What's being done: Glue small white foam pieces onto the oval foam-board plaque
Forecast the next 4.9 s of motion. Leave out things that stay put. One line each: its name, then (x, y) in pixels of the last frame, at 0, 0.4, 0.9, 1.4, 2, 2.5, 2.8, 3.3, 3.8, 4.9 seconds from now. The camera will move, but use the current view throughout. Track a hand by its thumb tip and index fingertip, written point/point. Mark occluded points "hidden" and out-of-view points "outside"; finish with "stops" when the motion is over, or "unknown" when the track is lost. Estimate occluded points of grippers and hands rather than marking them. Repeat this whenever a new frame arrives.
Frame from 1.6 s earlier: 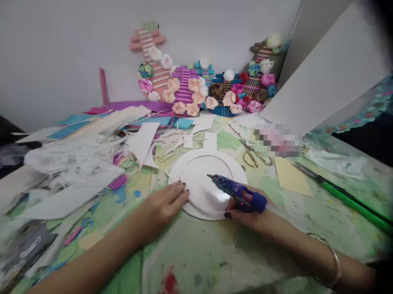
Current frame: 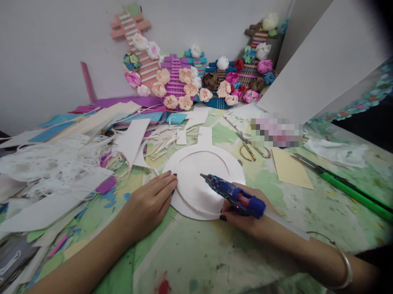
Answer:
blue hot glue gun: (236, 196) (240, 193) (245, 184) (233, 180) (234, 182) (233, 181) (237, 178) (241, 192) (240, 193) (234, 174)
long thin white foam strip: (196, 210) (199, 209) (201, 203) (200, 203) (200, 204) (199, 204) (205, 208) (204, 208) (204, 208) (203, 204)
left hand: (171, 195)/(180, 182) (171, 194)/(181, 183) (172, 196)/(182, 183) (176, 195)/(184, 184) (190, 195)/(184, 189) stops
right hand: (229, 214)/(227, 211) (228, 212)/(229, 209) (231, 201)/(231, 199) (229, 194)/(227, 193) (228, 197)/(226, 194) (228, 197)/(229, 194) (229, 195)/(228, 191) (233, 211)/(235, 202) (236, 206)/(237, 205) (233, 191)/(229, 186)

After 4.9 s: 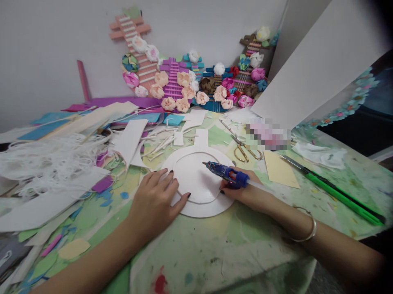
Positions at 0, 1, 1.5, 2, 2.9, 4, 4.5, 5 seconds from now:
blue hot glue gun: (228, 174) (228, 174) (228, 175) (226, 175) (258, 162) (248, 186) (250, 184) (255, 182)
long thin white foam strip: (199, 203) (198, 203) (200, 202) (205, 203) (214, 196) stops
left hand: (185, 193)/(179, 185) (176, 204)/(190, 196) (185, 210)/(194, 197) (206, 217)/(208, 206) (211, 198)/(214, 203) stops
right hand: (227, 190)/(224, 185) (226, 189)/(225, 186) (226, 188)/(224, 185) (226, 188)/(225, 186) (247, 172)/(251, 179) (249, 203)/(241, 199) (250, 202)/(244, 199) (252, 198)/(246, 194)

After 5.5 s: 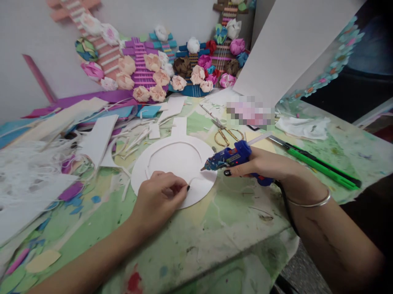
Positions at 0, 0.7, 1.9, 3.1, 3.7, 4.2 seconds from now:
blue hot glue gun: (232, 157) (210, 157) (206, 160) (206, 158) stops
long thin white foam strip: (189, 184) (194, 184) (195, 185) (198, 181) stops
left hand: (185, 187)/(187, 191) (188, 186)/(190, 190) (186, 193)/(194, 192) (192, 195)/(199, 189) stops
right hand: (227, 173)/(224, 171) (205, 177)/(205, 171) (207, 171)/(208, 170) (208, 168)/(209, 167) stops

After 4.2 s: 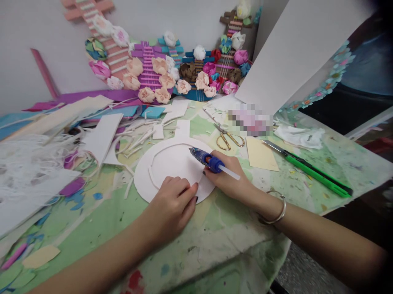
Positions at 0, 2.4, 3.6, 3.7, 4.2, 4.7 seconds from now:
blue hot glue gun: (207, 159) (210, 159) (215, 155) (217, 152) (228, 145) (235, 142)
long thin white foam strip: (198, 182) (186, 190) stops
short white foam strip: hidden hidden (194, 174) (194, 173) (192, 169) (200, 164)
right hand: (210, 170)/(212, 169) (210, 169)/(209, 167) (213, 165)/(210, 164) (213, 164)/(211, 163) (220, 157)/(218, 155) (222, 152)/(222, 151)

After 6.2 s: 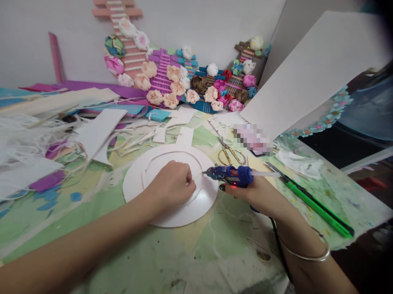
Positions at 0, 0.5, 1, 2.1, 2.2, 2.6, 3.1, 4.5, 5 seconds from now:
left hand: (188, 182)/(188, 185) (189, 183)/(189, 188) (195, 185)/(195, 190) (196, 184)/(201, 182) (197, 184)/(201, 183) (197, 182)/(203, 185) (199, 181)/(204, 185) (200, 181)/(202, 190) (198, 181)/(202, 189)

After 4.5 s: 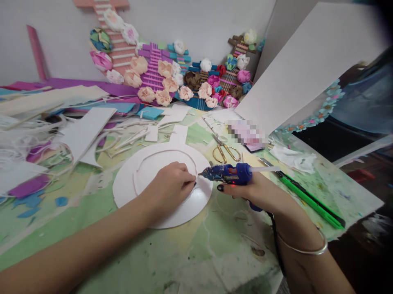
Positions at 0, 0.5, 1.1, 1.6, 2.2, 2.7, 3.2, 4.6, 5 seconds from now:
blue hot glue gun: (230, 174) (231, 172) (229, 175) (228, 174) (228, 170) (232, 165) (231, 165) (230, 184) (227, 182)
long thin white foam strip: hidden hidden hidden hidden hidden hidden (188, 193) (179, 204) (180, 203)
left hand: (193, 180)/(196, 189) (192, 180)/(196, 187) (192, 181)/(196, 188) (193, 182)/(194, 191) (192, 182)/(191, 191) (191, 183)/(195, 188) (183, 188)/(190, 192) (175, 193)/(186, 196) (176, 194)/(187, 196)
right hand: (223, 187)/(217, 181) (224, 185)/(220, 181) (222, 188)/(217, 183) (220, 188)/(212, 176) (217, 183)/(211, 172) (220, 177)/(217, 170) (220, 177)/(216, 169) (226, 200)/(222, 198) (222, 197)/(211, 185)

